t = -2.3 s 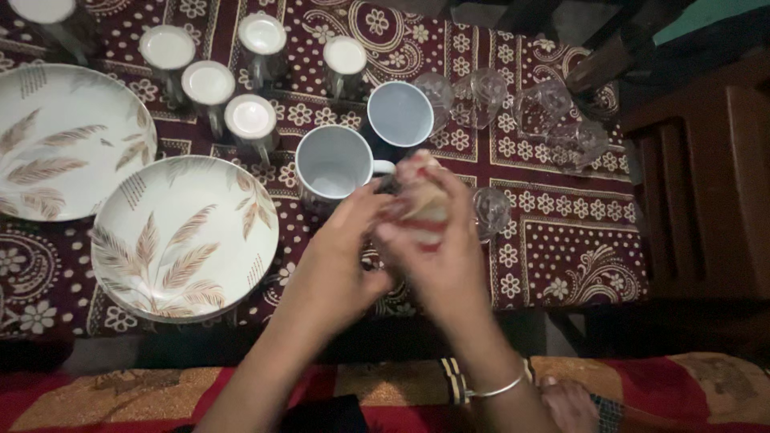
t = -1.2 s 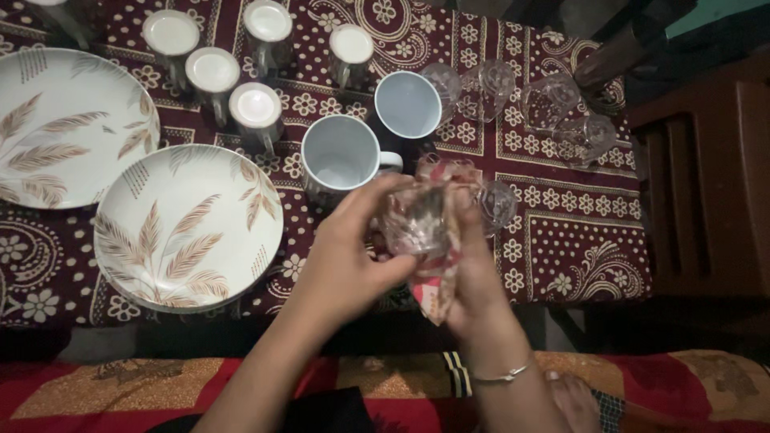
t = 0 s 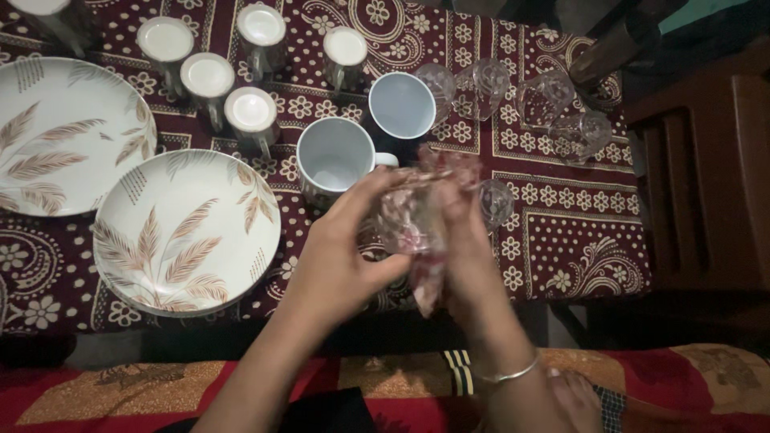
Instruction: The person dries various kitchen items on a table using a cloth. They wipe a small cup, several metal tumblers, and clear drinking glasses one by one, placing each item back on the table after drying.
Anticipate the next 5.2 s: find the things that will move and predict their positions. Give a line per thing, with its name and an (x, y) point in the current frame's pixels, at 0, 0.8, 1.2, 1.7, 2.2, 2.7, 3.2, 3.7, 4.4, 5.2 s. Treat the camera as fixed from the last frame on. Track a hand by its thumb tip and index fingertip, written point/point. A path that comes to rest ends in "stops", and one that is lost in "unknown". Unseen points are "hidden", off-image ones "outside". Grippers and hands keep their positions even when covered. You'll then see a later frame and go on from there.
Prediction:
red and cream patterned cloth: (438, 229) (443, 237) (434, 203) (440, 224) (440, 244) (440, 246) (440, 248) (446, 251) (442, 218) (444, 258)
left hand: (406, 256)/(392, 170) (411, 259)/(393, 179) (408, 262)/(396, 185) (406, 258)/(392, 181) (412, 260)/(397, 190) (410, 257)/(392, 185) (413, 262)/(399, 182) (418, 263)/(400, 174) (409, 261)/(398, 187) (417, 267)/(405, 189)
right hand: (452, 186)/(429, 164) (467, 182)/(417, 177) (427, 204)/(444, 173) (468, 189)/(433, 159) (477, 187)/(417, 170) (478, 186)/(412, 176) (462, 197)/(413, 176) (455, 215)/(419, 164) (410, 226)/(423, 170) (455, 204)/(410, 196)

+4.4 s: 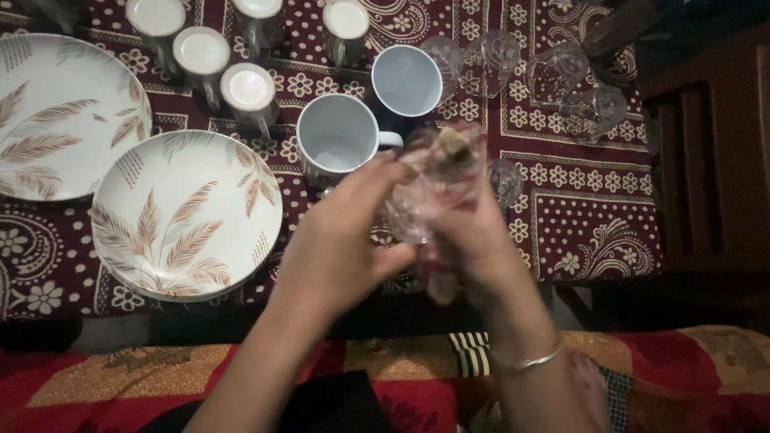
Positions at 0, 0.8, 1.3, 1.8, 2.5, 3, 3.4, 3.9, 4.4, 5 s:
red and cream patterned cloth: (448, 198) (451, 240) (446, 209) (444, 204) (532, 168) (420, 217) (394, 212) (405, 203) (391, 205) (421, 239)
clear drinking glass: (415, 204) (424, 210) (416, 213) (414, 203) (379, 184) (394, 221) (372, 227) (376, 229) (381, 231) (400, 222)
left hand: (413, 244)/(402, 166) (421, 250)/(409, 168) (422, 249)/(410, 159) (405, 239)/(404, 155) (365, 167)/(370, 146) (407, 219)/(393, 182) (376, 169)/(387, 189) (372, 175)/(382, 175) (351, 168)/(391, 172) (401, 204)/(394, 185)
right hand: (414, 207)/(428, 149) (463, 183)/(414, 175) (421, 198)/(411, 177) (422, 207)/(437, 156) (559, 187)/(575, 160) (457, 178)/(400, 180) (377, 220)/(364, 210) (422, 191)/(387, 202) (394, 278)/(399, 195) (457, 175)/(400, 218)

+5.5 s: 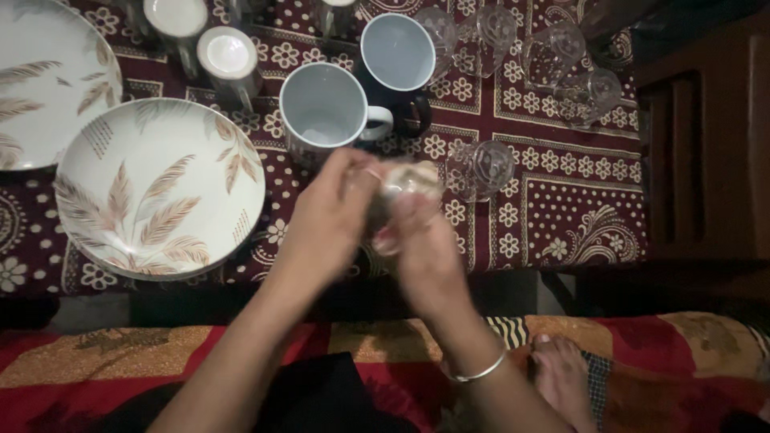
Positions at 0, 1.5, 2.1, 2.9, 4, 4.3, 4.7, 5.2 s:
red and cream patterned cloth: (407, 198) (428, 214) (537, 126) (628, 52) (700, 126) (691, 124) (690, 113) (699, 117)
clear drinking glass: (387, 195) (413, 195) (526, 101) (606, 39) outside outside (591, 2) outside
left hand: (369, 174)/(373, 171) (422, 205)/(423, 149) (532, 120)/(531, 70) (617, 72)/(592, 26) outside outside (584, 25)/outside (574, 18)/outside
right hand: (404, 195)/(372, 189) (452, 154)/(426, 164) (563, 80)/(516, 107) (639, 4)/(605, 28) (734, 87)/(689, 104) (724, 89)/(678, 104) (725, 81)/(684, 90) (729, 89)/(686, 99)

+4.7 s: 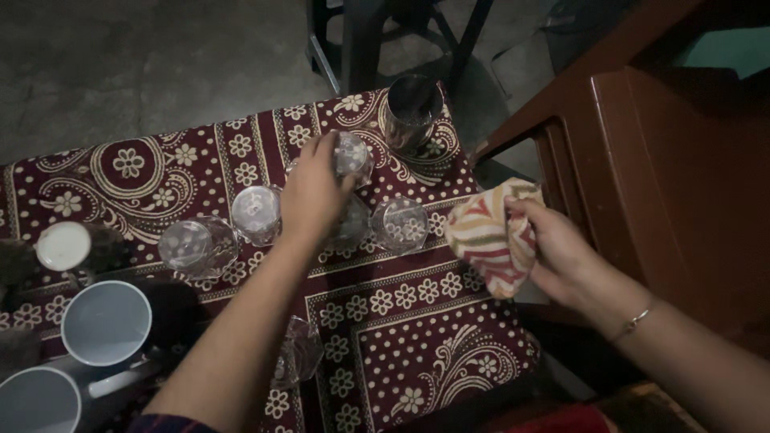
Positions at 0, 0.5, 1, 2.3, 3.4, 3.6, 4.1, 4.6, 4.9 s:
red and cream patterned cloth: (493, 237) (503, 240) (488, 244) (436, 267) (379, 316) (377, 314) (271, 343) outside outside
clear drinking glass: (349, 160) (341, 146) (332, 151) stops
clear drinking glass: (348, 221) (348, 221) (328, 227) (290, 314) stops
clear drinking glass: (259, 214) (259, 214) (259, 214) (258, 240) (226, 289) stops
clear drinking glass: (401, 225) (401, 225) (401, 225) (401, 225) (372, 297) (373, 272) (272, 269) outside outside
left hand: (355, 178)/(331, 131) (346, 172)/(308, 123) (345, 222)/(321, 183) (290, 259)/(276, 213) outside outside outside outside outside
right hand: (511, 200)/(485, 208) (519, 208)/(488, 220) (502, 208)/(476, 218) (444, 234)/(429, 240) (356, 302)/(353, 266) (343, 307)/(355, 273) (217, 336)/(242, 276) outside outside

